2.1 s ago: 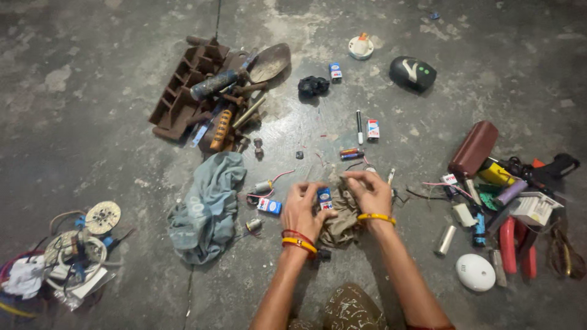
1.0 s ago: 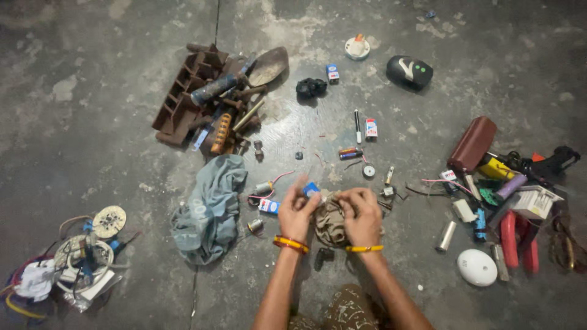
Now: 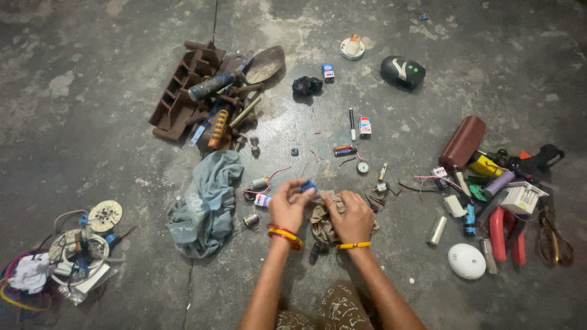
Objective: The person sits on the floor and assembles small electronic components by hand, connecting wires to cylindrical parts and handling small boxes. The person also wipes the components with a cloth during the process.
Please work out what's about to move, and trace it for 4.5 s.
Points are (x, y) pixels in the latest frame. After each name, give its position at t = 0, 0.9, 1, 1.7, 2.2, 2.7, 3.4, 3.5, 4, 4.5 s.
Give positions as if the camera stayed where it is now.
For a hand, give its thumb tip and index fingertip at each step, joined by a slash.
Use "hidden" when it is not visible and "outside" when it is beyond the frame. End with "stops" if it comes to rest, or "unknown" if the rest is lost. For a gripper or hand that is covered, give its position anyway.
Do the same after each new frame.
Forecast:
blue 9V battery: (309, 189) (291, 182) stops
red, white and blue 9V battery: (365, 126) (368, 124) (368, 124) (322, 186) (323, 183) (313, 191) (319, 185) (315, 192) (331, 199) (333, 190)
beige rag: (326, 223) (344, 217) (344, 214) (335, 220) stops
left hand: (310, 191)/(305, 181) (366, 128)/(375, 117) (367, 131)/(372, 125) (316, 200)/(318, 185) (318, 202)/(320, 185) (314, 196)/(317, 184) (313, 198)/(316, 187) (315, 198)/(317, 186) (335, 214)/(330, 189) (332, 211)/(322, 177)
right hand: (325, 195)/(339, 202) (358, 180)/(357, 200) (359, 179)/(358, 198) (322, 197)/(320, 186) (320, 205)/(316, 189) (325, 194)/(323, 186) (320, 198)/(315, 185) (326, 193)/(319, 180) (344, 200)/(333, 190) (344, 208)/(334, 195)

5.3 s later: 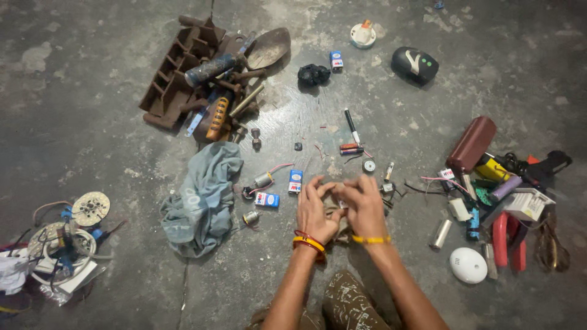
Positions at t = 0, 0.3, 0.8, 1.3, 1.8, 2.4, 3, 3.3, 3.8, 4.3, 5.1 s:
red, white and blue 9V battery: (340, 202) (340, 200) (341, 200) (340, 200) (340, 197) (325, 195) (332, 197) (333, 195) (332, 195) (330, 196) (326, 192)
beige rag: (341, 225) (341, 225) (341, 225) (341, 225) (341, 225) (341, 225) (341, 225) (341, 225) (341, 225) (341, 225) (348, 210)
left hand: (340, 211)/(330, 183) (341, 212)/(327, 183) (344, 211)/(327, 183) (343, 210)/(328, 182) (344, 210)/(327, 182) (329, 205)/(319, 172) (337, 207)/(328, 182) (337, 209)/(329, 186) (333, 206)/(325, 184) (333, 206)/(324, 182) (332, 205)/(326, 179)
right hand: (351, 201)/(338, 190) (349, 201)/(337, 187) (348, 193)/(337, 183) (348, 195)/(338, 185) (353, 188)/(340, 179) (371, 189)/(365, 183) (339, 187)/(337, 179) (338, 181)/(335, 175) (339, 182)/(333, 176) (339, 183)/(332, 176) (356, 173)/(353, 169)

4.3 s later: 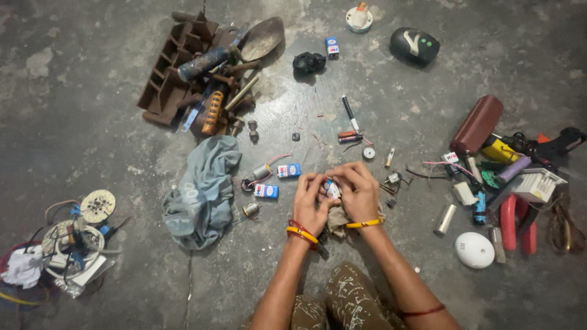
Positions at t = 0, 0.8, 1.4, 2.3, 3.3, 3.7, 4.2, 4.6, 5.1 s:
red, white and blue 9V battery: (332, 190) (327, 186) (333, 188) (199, 192) hidden hidden hidden hidden (338, 189)
beige rag: (338, 220) (347, 204) (369, 188) stops
blue-grey cloth: (202, 193) (202, 193) (202, 193) (202, 193) (254, 224) (274, 231) (272, 225) stops
left hand: (335, 200)/(326, 176) (334, 199)/(327, 173) (335, 198)/(329, 180) (194, 195)/(199, 177) (288, 198)/(299, 198) (310, 204)/(297, 185) (320, 201)/(316, 184) (285, 192)/(285, 182) (335, 208)/(321, 182)
right hand: (340, 177)/(333, 170) (358, 167)/(355, 162) (343, 177)/(340, 172) (241, 196)/(239, 184) (307, 201)/(307, 177) (358, 175)/(339, 181) (335, 180)/(321, 183) (311, 198)/(306, 182) (349, 170)/(330, 178)

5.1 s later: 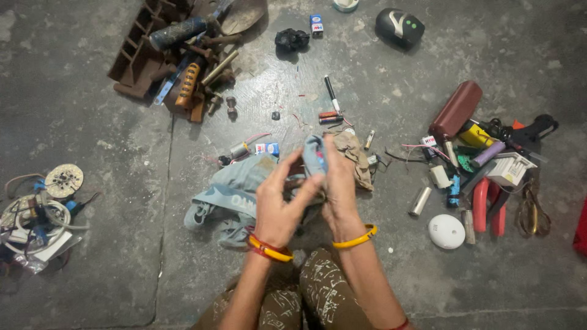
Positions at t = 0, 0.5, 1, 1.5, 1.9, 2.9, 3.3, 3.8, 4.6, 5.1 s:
blue 9V battery: (267, 148) (267, 148) (267, 148) (267, 148) (267, 148) (267, 148) (267, 148) (267, 148) (282, 146) (314, 161)
red, white and blue 9V battery: (319, 159) (312, 166) (304, 171) (298, 162) (305, 175) (291, 167) (284, 164) (351, 164) (469, 164) (469, 164)
blue-grey cloth: (249, 194) (257, 192) (251, 190) (248, 189) (250, 192) (244, 182) (256, 190) (341, 183) (310, 195) (275, 215)
left hand: (315, 176)/(302, 150) (264, 163)/(271, 191) (305, 180)/(303, 155) (297, 172)/(293, 147) (312, 186)/(307, 159) (261, 172)/(270, 165) (274, 164)/(274, 153) (317, 193)/(303, 166) (273, 151)/(280, 138) (314, 172)/(322, 164)
right hand: (331, 142)/(312, 149) (286, 167)/(285, 158) (316, 155)/(304, 164) (306, 167)/(301, 144) (315, 169)/(315, 154) (273, 179)/(274, 152) (302, 167)/(306, 150) (416, 159)/(419, 149) (345, 170)/(349, 139) (316, 147)/(314, 158)

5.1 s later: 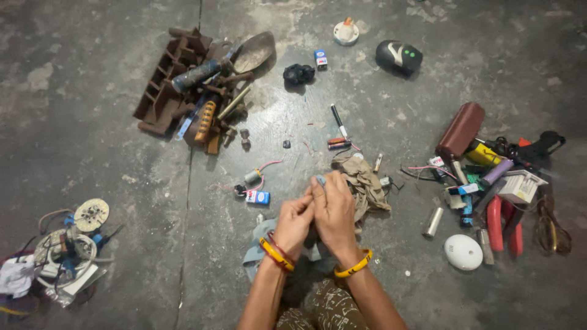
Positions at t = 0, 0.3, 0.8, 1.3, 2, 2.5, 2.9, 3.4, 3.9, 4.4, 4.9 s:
blue 9V battery: (317, 192) (336, 201) hidden hidden hidden hidden (471, 181) stops
blue 9V battery: (258, 197) (258, 197) (258, 197) (258, 197) (258, 197) (263, 195) (314, 177) (329, 187) (346, 200) (324, 191) (311, 187)
blue-grey cloth: (280, 246) (288, 240) (310, 233) (308, 232) (300, 237) (318, 230) (347, 220) (314, 231) (318, 230) (329, 234) (323, 226)
left hand: (316, 201)/(325, 193) (331, 208)/(333, 200) (302, 207)/(316, 195) (265, 202)/(277, 191) (242, 204)/(251, 193) (256, 211)/(265, 185) (313, 179)/(312, 161) (290, 200)/(301, 191) (293, 191)/(300, 178) (333, 209)/(318, 181) (310, 195)/(302, 179)
right hand: (316, 179)/(315, 189) (342, 164)/(329, 174) (328, 180)/(328, 164) (353, 179)/(332, 182) (344, 187)/(326, 190) (385, 181)/(369, 176) (435, 178)/(416, 156) (329, 192)/(328, 170) (362, 181)/(351, 182) (334, 183)/(326, 184) (341, 180)/(321, 175)

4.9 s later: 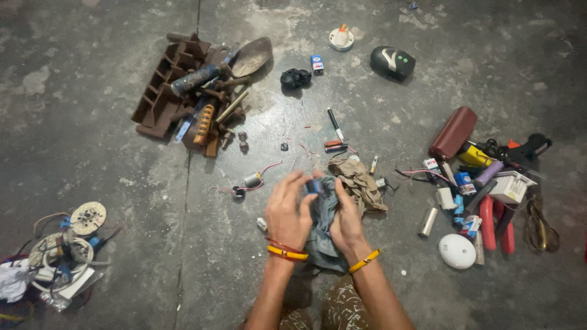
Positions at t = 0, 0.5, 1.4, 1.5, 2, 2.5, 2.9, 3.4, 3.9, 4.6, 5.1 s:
blue 9V battery: (313, 187) (328, 205) (429, 188) stops
blue-grey cloth: (324, 226) (329, 235) (308, 220) (337, 215) (320, 219) (319, 239) (330, 235) (341, 222) (309, 228) (316, 231) (321, 231)
small motor with pink wires: (252, 180) (252, 180) (252, 180) (252, 180) (281, 162) (317, 187) (329, 193) (384, 193) (449, 193) stops
small dark round component: (238, 192) (238, 192) (238, 192) (238, 192) (238, 192) (238, 192) (238, 192) (238, 192) (293, 181) (312, 175) (311, 175)
left hand: (311, 196)/(304, 180) (326, 211)/(328, 199) (388, 171)/(390, 169) (323, 161)/(322, 156) (279, 163)/(279, 158) (320, 191)/(320, 179) (327, 200)/(328, 187) (279, 187)/(275, 159) (291, 188)/(290, 180) (314, 187)/(310, 172) (305, 182)/(307, 172)
right hand: (341, 180)/(321, 176) (347, 185)/(321, 180) (371, 188)/(354, 174) (375, 182)/(355, 170) (367, 170)/(340, 153) (326, 173)/(326, 177) (331, 178)/(325, 193) (413, 178)/(383, 166) (321, 183)/(316, 162) (325, 171)/(326, 167) (334, 177)/(338, 165)

